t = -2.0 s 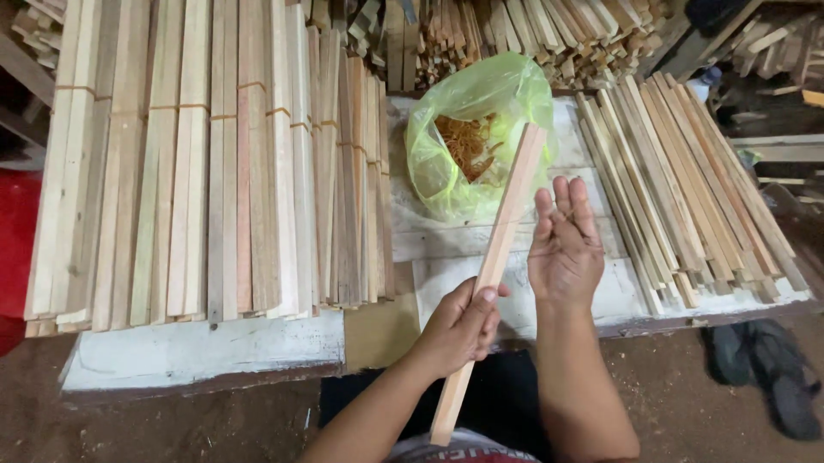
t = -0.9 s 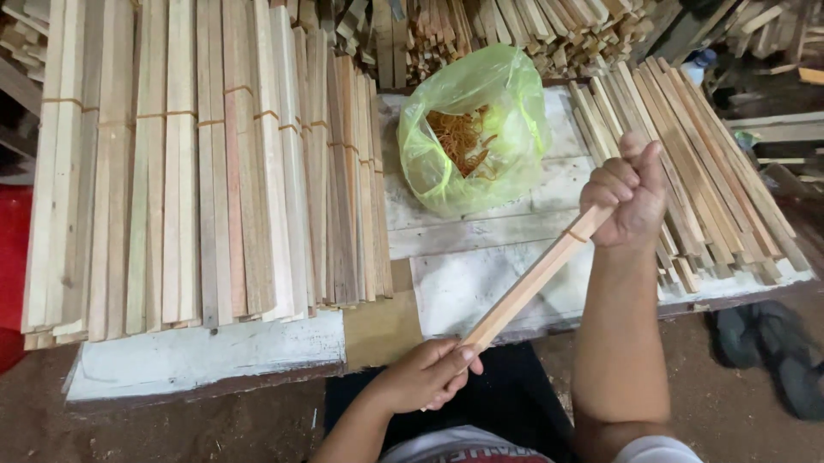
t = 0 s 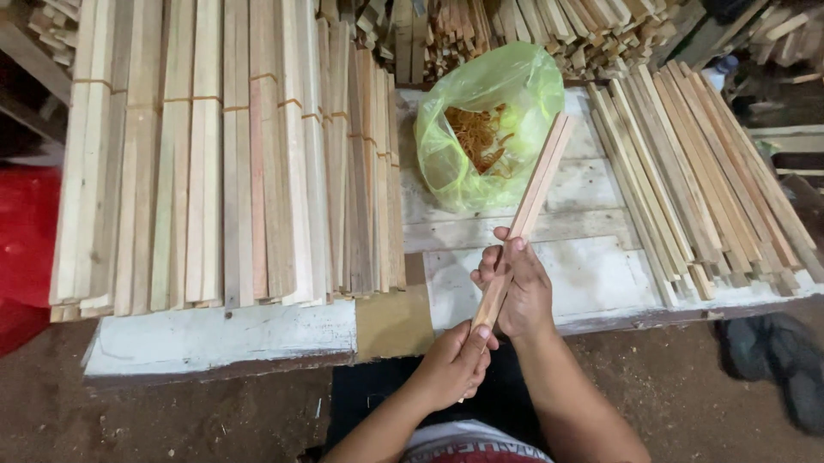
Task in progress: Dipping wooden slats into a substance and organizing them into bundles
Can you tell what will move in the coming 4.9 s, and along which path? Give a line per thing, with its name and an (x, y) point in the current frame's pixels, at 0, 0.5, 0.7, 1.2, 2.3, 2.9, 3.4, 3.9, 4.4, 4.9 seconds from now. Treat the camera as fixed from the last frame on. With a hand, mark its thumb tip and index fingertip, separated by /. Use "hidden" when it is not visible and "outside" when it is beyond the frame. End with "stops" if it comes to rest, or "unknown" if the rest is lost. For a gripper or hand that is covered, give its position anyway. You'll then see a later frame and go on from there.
pinkish wooden slat bundle: (510, 257) (464, 218) (358, 178) (108, 136) (134, 133) stops
white and grey wooden slat bundle: hidden hidden hidden hidden hidden hidden (632, 212) (639, 216) (633, 197) (570, 166)
left hand: (486, 326)/(492, 347) (446, 325)/(459, 343) (375, 343)/(370, 338) (130, 290)/(93, 280) (190, 368)/(122, 346) (645, 278)/(629, 260) (638, 265)/(618, 257) (656, 268)/(647, 258) (653, 279)/(643, 263) (599, 215)/(605, 206)
right hand: (519, 239)/(498, 232) (474, 218)/(462, 216) (365, 172)/(362, 170) (94, 99)/(107, 55) (297, 120)/(296, 68) (667, 296)/(687, 297) (689, 270)/(700, 270) (726, 270)/(732, 274) (658, 307)/(650, 305) (570, 329)/(568, 311)

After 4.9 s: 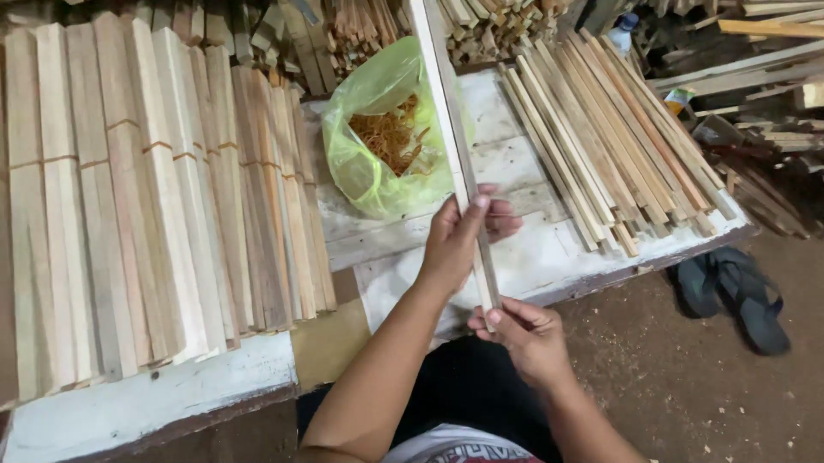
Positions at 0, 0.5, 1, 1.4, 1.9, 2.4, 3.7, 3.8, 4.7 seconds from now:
white and grey wooden slat bundle: (457, 157) (413, 186) (408, 197) (385, 196) (393, 224) (403, 219) (465, 307) (451, 284) (445, 302)
left hand: (486, 202)/(495, 191) (428, 200)/(441, 206) (408, 217)/(436, 220) (388, 193)/(409, 190) (380, 198)/(400, 211) (423, 214)/(419, 216) (468, 313)/(466, 334) (454, 284)/(458, 310) (441, 319)/(433, 342)
right hand: (493, 315)/(491, 297) (446, 348)/(458, 288) (442, 341)/(448, 295) (434, 335)/(437, 289) (429, 174)/(430, 166) (430, 218)/(429, 216) (537, 231)/(534, 234) (502, 251)/(511, 256) (517, 179)/(520, 157)

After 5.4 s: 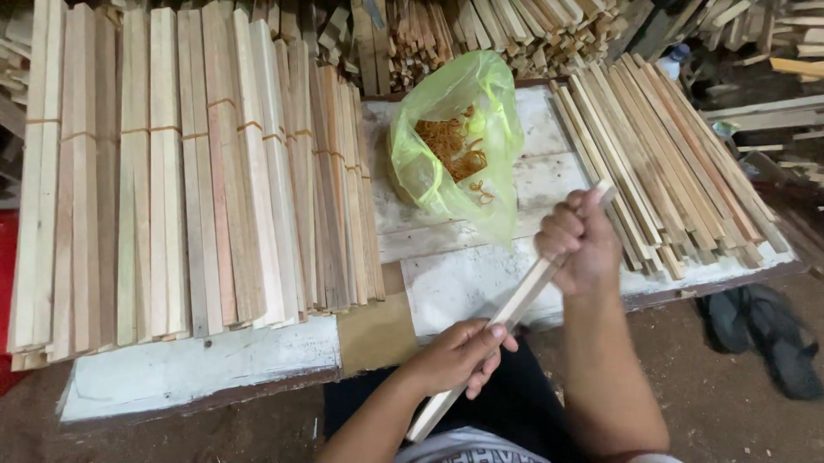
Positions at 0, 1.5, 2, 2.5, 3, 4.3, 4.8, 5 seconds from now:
white and grey wooden slat bundle: (510, 313) (264, 184) (127, 168) (119, 170) stops
pale cream wooden slat bundle: hidden hidden hidden hidden hidden (612, 165) (583, 211) (586, 212)
green plastic bag of rubber bands: (455, 144) (455, 144) (455, 144) (455, 144) (467, 140) (471, 146) stops
left hand: (498, 329)/(510, 352) (264, 386)/(224, 344) (111, 316)/(65, 317) (68, 349)/outside (522, 266)/(514, 222) (605, 259)/(597, 242) (599, 248)/(594, 246) (601, 248)/(593, 245)
right hand: (605, 188)/(578, 207) (214, 165)/(228, 143) (71, 174)/(94, 142) (109, 156)/(106, 111) (488, 164)/(491, 141) (624, 255)/(636, 249) (662, 246)/(676, 249) (653, 252)/(662, 255)

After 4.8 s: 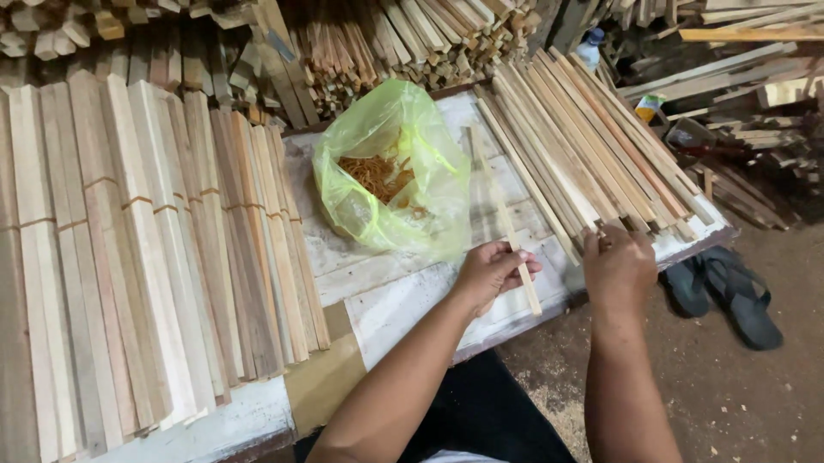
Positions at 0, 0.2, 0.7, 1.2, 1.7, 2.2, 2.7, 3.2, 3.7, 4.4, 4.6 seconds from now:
pale cream wooden slat bundle: (505, 219) (507, 219) (511, 202) (414, 197) (375, 219) (348, 240) (371, 255) (372, 243) (385, 279) (348, 304) (331, 308)
left hand: (524, 254)/(522, 250) (525, 254)/(521, 250) (529, 259)/(520, 248) (437, 213)/(450, 216) (399, 246)/(413, 252) (345, 222)/(367, 231) (384, 232)/(388, 238) (393, 247)/(392, 250) (392, 282)/(410, 283) (351, 296)/(372, 295) (325, 282)/(347, 282)
right hand: (589, 238)/(603, 237) (582, 244)/(592, 246) (530, 306)/(529, 307) (462, 377)/(463, 311) (428, 377)/(430, 319) (413, 338)/(406, 306) (404, 215)/(398, 211) (420, 238)/(418, 250) (400, 182)/(407, 137) (352, 205)/(363, 219) (405, 234)/(404, 245)

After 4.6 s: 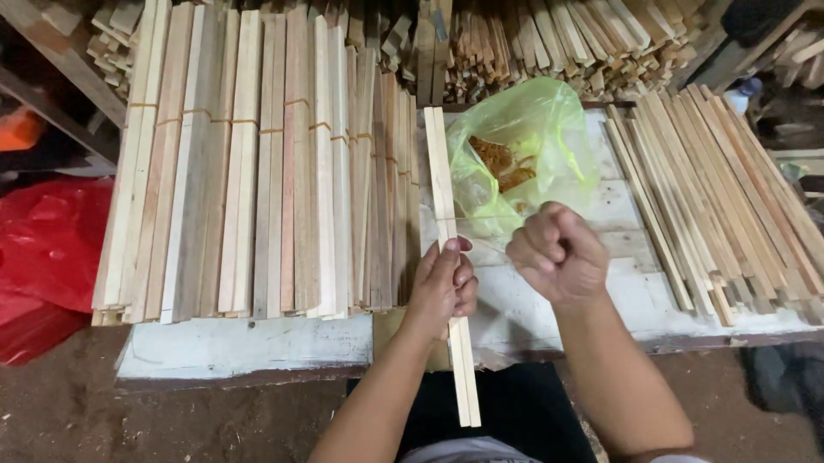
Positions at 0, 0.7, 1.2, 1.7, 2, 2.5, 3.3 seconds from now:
pale cream wooden slat bundle: (452, 268) (484, 286) (518, 251) (513, 252) (503, 252) (495, 238) (197, 168)
left hand: (455, 242)/(472, 249) (488, 291)/(498, 301) (493, 298)/(504, 328) (485, 322)/(493, 342) (485, 319)/(491, 341) (482, 315)/(492, 335) (206, 301)/(179, 284)
right hand: (551, 219)/(544, 229) (506, 136)/(510, 124) (575, 128)/(547, 143) (584, 145)/(534, 148) (519, 214)/(491, 227) (527, 215)/(493, 216) (194, 116)/(218, 88)

